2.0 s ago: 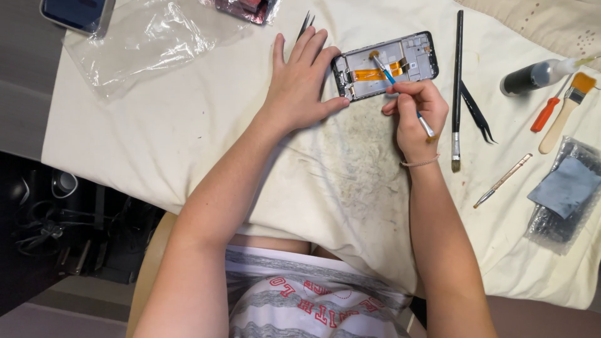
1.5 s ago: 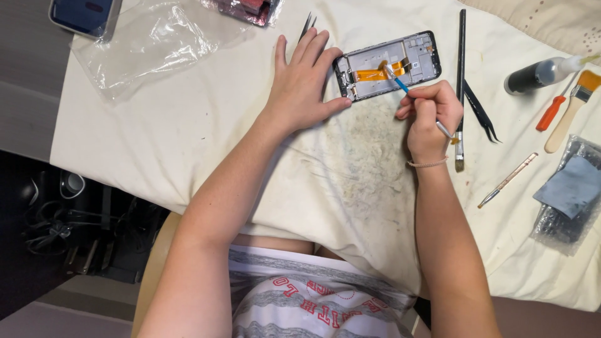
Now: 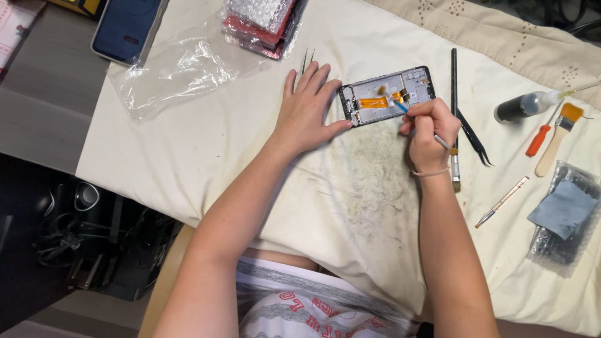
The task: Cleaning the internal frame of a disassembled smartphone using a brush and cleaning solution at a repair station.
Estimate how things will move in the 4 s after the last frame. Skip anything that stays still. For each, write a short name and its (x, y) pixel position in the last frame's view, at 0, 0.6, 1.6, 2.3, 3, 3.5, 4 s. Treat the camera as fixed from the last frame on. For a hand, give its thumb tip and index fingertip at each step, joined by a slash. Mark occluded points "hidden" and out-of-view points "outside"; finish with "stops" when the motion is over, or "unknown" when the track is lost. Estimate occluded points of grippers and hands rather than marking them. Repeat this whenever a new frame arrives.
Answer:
blue double-ended brush: (419, 121) (424, 113) (441, 126) (432, 127) (434, 117) (445, 129) (440, 132)
left hand: (354, 126)/(339, 84) (354, 126)/(340, 84) (356, 122)/(347, 74) stops
right hand: (421, 115)/(408, 115) (424, 107)/(411, 109) (443, 126)/(430, 122) (436, 124)/(424, 120) (440, 113)/(423, 115) (449, 124)/(433, 125) (447, 132)/(432, 129)

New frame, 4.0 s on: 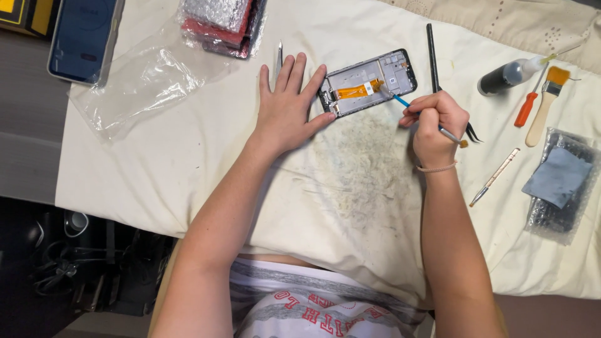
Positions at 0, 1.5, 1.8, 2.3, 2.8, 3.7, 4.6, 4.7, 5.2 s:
blue double-ended brush: (422, 115) (419, 118) (413, 124) (391, 129) (441, 116) (421, 106) (418, 91) (418, 93) (431, 106)
right hand: (429, 114)/(413, 112) (410, 114)/(402, 113) (400, 120)/(395, 121) (381, 128)/(377, 130) (431, 114)/(427, 114) (410, 104)/(409, 102) (415, 88)/(411, 81) (413, 90)/(408, 86) (428, 99)/(420, 103)

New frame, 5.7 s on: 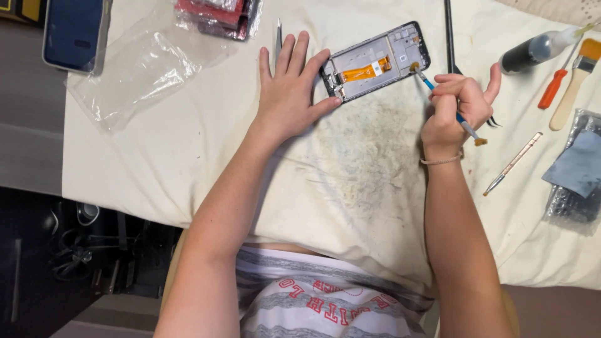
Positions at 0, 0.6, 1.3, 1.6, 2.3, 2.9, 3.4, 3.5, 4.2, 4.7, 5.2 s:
blue double-ended brush: (447, 104) (439, 88) (403, 79) (462, 100) (471, 91) (480, 82) stops
long black-handled brush: (452, 71) (452, 71) (452, 71) (452, 71) (492, 60) (476, 102) (453, 102) (448, 101) (451, 105) (472, 105) (477, 110)
right hand: (448, 97)/(433, 102) (441, 82)/(436, 84) (421, 67)/(417, 61) (491, 80)/(477, 82) (491, 74)/(490, 77) (442, 74)/(447, 77) (430, 74)/(435, 74) (431, 72)/(437, 71) (417, 79)/(426, 79) (434, 79)/(442, 81) (435, 81)/(445, 84)

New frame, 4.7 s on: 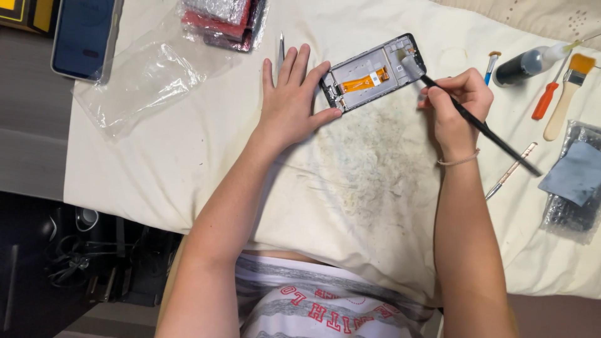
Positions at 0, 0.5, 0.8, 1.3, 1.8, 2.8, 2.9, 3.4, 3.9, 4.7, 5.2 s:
long black-handled brush: (470, 115) (476, 121) (490, 124) (493, 132) (496, 131) (475, 123) (487, 128) (478, 137) (472, 142) (438, 152) (453, 141)
left hand: (340, 112)/(327, 64) (340, 112)/(327, 63) (340, 112)/(327, 65) (341, 112)/(326, 65) (341, 113)/(327, 65) (351, 118)/(326, 77) (350, 117)/(326, 77) (346, 113)/(335, 68) (344, 114)/(334, 68) (344, 114)/(333, 61) (344, 115)/(334, 62)
right hand: (433, 90)/(441, 92) (435, 92)/(444, 95) (440, 101)/(443, 103) (452, 107)/(449, 104) (449, 110)/(450, 112) (444, 88)/(444, 80) (455, 88)/(443, 79) (428, 107)/(425, 97) (409, 112)/(399, 108) (385, 119)/(375, 111) (403, 105)/(394, 99)

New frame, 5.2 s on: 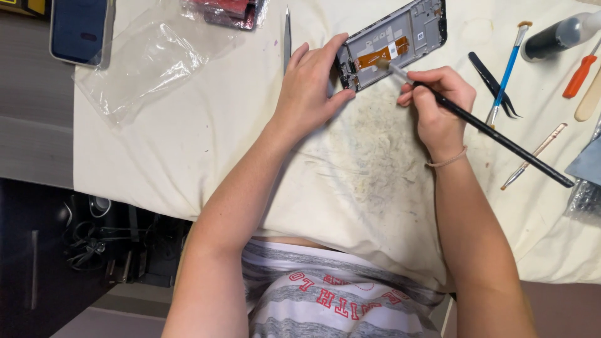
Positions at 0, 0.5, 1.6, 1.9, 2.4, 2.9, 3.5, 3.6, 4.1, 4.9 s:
long black-handled brush: (476, 123) (473, 121) (436, 133) (428, 130) (419, 126) (430, 125) (448, 115) (443, 115) (484, 108) (494, 101)
right hand: (420, 84)/(410, 78) (435, 78)/(428, 71) (388, 98)/(382, 87) (389, 92)/(383, 78) (387, 90)/(381, 74) (402, 89)/(395, 75) (418, 72)/(414, 57) (412, 75)/(408, 60) (436, 72)/(430, 57) (438, 79)/(429, 65)

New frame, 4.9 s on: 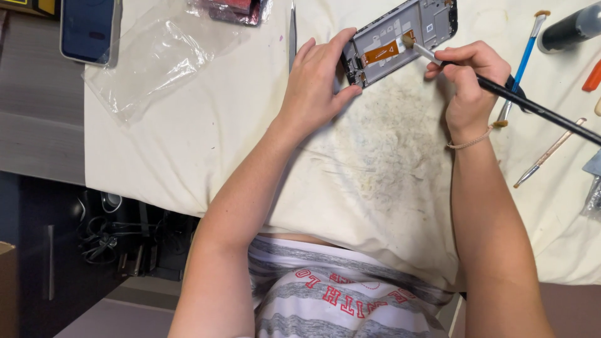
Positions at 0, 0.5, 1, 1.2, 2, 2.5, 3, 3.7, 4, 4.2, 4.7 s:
long black-handled brush: (508, 95) (516, 103) (461, 143) (474, 146) (433, 157) (435, 153) (446, 157) (403, 133) (410, 131) (416, 136) (433, 157)
right hand: (449, 72)/(439, 58) (461, 69)/(451, 61) (397, 106)/(386, 98) (401, 108)/(391, 104) (394, 108)/(386, 100) (388, 108)/(378, 101) (389, 116)/(380, 110) (375, 102)/(370, 86) (383, 98)/(377, 80) (386, 101)/(379, 82) (384, 122)/(373, 109)

